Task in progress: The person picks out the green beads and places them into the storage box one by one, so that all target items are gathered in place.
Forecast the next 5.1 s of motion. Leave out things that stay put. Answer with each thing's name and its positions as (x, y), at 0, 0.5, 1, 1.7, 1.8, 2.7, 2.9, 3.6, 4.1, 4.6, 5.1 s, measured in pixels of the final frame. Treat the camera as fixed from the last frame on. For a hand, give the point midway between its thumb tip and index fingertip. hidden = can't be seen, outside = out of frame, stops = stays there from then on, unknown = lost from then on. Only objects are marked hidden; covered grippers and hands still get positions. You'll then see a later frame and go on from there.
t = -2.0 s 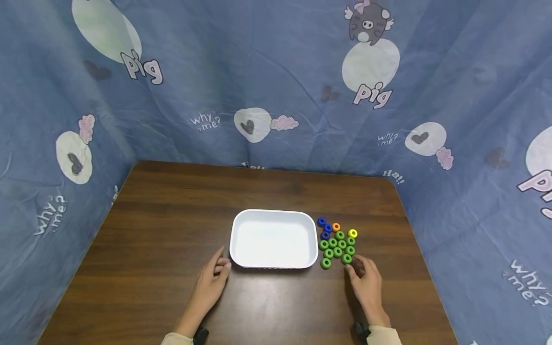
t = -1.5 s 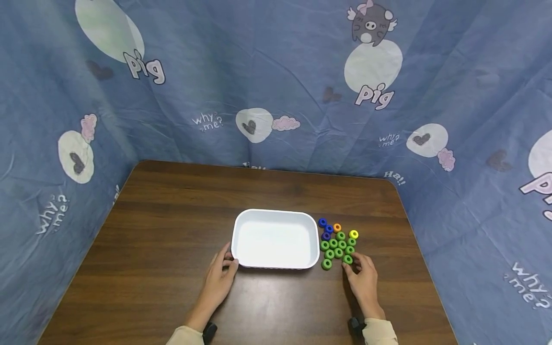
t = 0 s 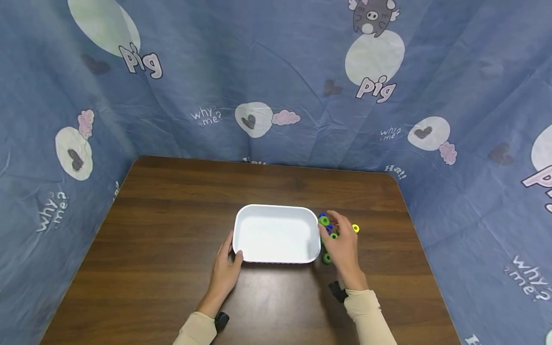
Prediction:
green ring bead: (324, 220) (291, 228) (287, 232) stops
right hand: (315, 220) (281, 228) (277, 232) (275, 235) (275, 235) (286, 219) (300, 219) (336, 240) (342, 245) stops

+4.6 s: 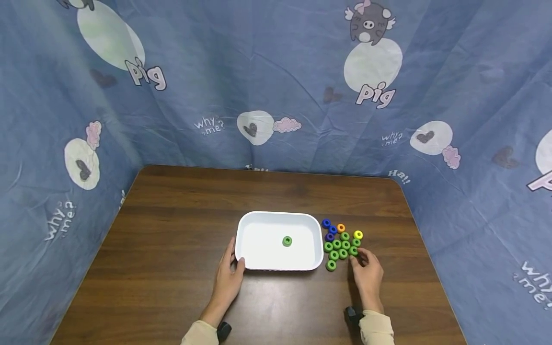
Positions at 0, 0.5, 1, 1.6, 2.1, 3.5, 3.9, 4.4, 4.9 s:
green ring bead: (354, 251) (354, 251) (353, 251) (353, 251) (354, 251) (318, 232) (305, 236) (298, 240) (296, 245)
right hand: (346, 252) (346, 251) (345, 249) (344, 249) (345, 249) (309, 232) (295, 236) (288, 239) (286, 245)

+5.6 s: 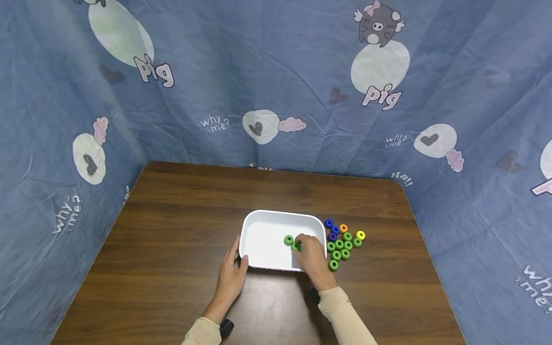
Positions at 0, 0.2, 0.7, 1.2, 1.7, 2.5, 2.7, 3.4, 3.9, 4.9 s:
right hand: (287, 247) (286, 246) (286, 246) (288, 240) (319, 232) (337, 257) (333, 261) (325, 262) stops

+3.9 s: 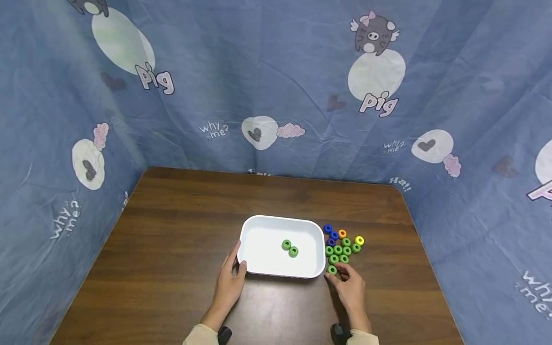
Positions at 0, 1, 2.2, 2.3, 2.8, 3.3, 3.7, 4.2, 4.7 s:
green ring bead: (332, 269) (332, 269) (337, 250) (337, 250) (327, 243) (307, 242) (297, 244) (288, 246) (282, 249)
right hand: (323, 268) (322, 268) (328, 251) (328, 249) (316, 242) (296, 242) (287, 243) (277, 246) (272, 249)

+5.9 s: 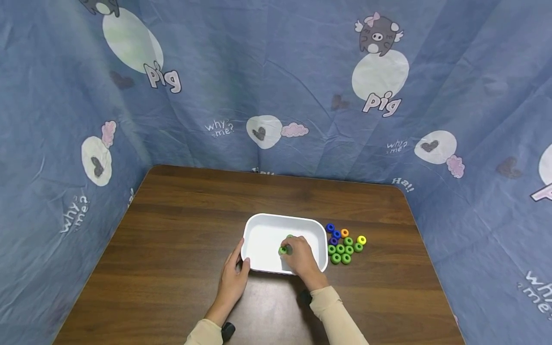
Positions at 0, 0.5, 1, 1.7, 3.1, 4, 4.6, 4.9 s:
green ring bead: (346, 259) (346, 259) (346, 259) (346, 259) (348, 257) (349, 257) (355, 249) (352, 239)
right hand: (274, 250) (275, 244) (313, 228) (339, 250) (338, 256) (339, 256) (346, 248) (342, 238)

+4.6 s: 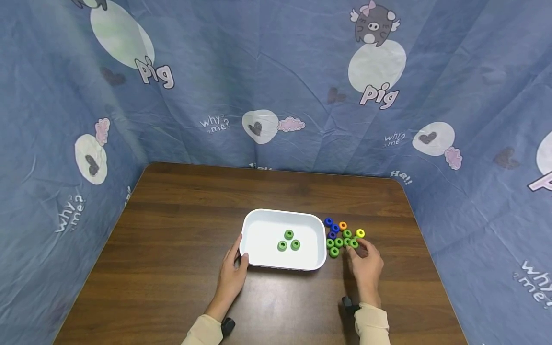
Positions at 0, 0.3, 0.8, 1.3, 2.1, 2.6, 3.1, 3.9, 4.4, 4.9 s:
green ring bead: (353, 243) (349, 233) (326, 229) (307, 231) (297, 234) stops
right hand: (344, 242) (340, 232) (316, 228) (297, 230) (287, 234) (286, 234) (285, 236) (286, 235) (306, 224) (330, 235)

